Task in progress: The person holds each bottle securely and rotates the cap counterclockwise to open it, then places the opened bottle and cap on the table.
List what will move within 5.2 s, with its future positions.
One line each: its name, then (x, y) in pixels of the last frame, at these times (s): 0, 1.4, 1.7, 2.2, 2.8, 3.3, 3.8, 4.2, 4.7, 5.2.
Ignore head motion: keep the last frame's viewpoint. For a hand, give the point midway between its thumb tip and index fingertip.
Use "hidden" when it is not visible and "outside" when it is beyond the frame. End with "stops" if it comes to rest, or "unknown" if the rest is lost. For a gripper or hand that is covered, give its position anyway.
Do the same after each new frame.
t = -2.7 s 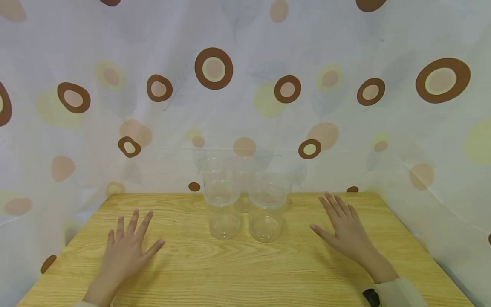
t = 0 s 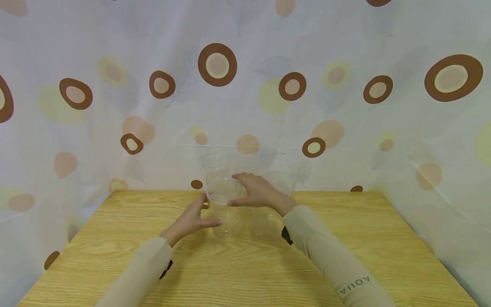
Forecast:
clear plastic jar: (226, 210) (228, 207) (229, 208) (233, 213) stops
clear round screw lid: (226, 190) (226, 182) (228, 182) (233, 187) stops
left hand: (225, 203) (227, 197) (229, 198) (232, 203) (235, 206) stops
right hand: (236, 187) (240, 179) (241, 178) (242, 183) (241, 185) (241, 188) (241, 190) (242, 188) stops

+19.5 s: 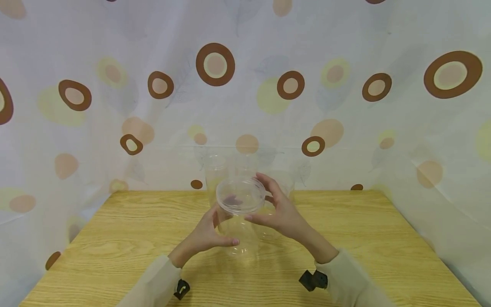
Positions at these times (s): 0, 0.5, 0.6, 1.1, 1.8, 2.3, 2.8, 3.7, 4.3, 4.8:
clear plastic jar: (241, 228) (241, 230) (241, 231) (240, 229) (241, 230) (238, 230) (230, 226) (190, 213) (166, 210) (153, 210)
clear round screw lid: (241, 195) (242, 198) (242, 198) (241, 196) (241, 197) (245, 194) (264, 185) (330, 181) (348, 198) (360, 212)
left hand: (244, 214) (244, 216) (244, 217) (244, 216) (244, 216) (243, 218) (234, 216) (193, 207) (170, 205) (159, 202)
right hand: (256, 193) (254, 195) (255, 195) (256, 193) (254, 194) (259, 189) (276, 182) (339, 180) (354, 191) (355, 204)

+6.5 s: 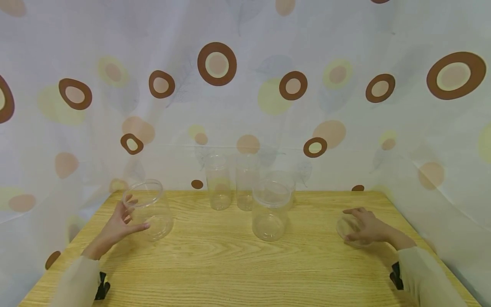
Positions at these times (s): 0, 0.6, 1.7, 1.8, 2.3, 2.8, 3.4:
left hand: (150, 206) (148, 183) (247, 213) (250, 212) (263, 208) (267, 206) (265, 205)
right hand: (346, 222) (340, 197) (292, 194) (290, 193) (283, 189) stops

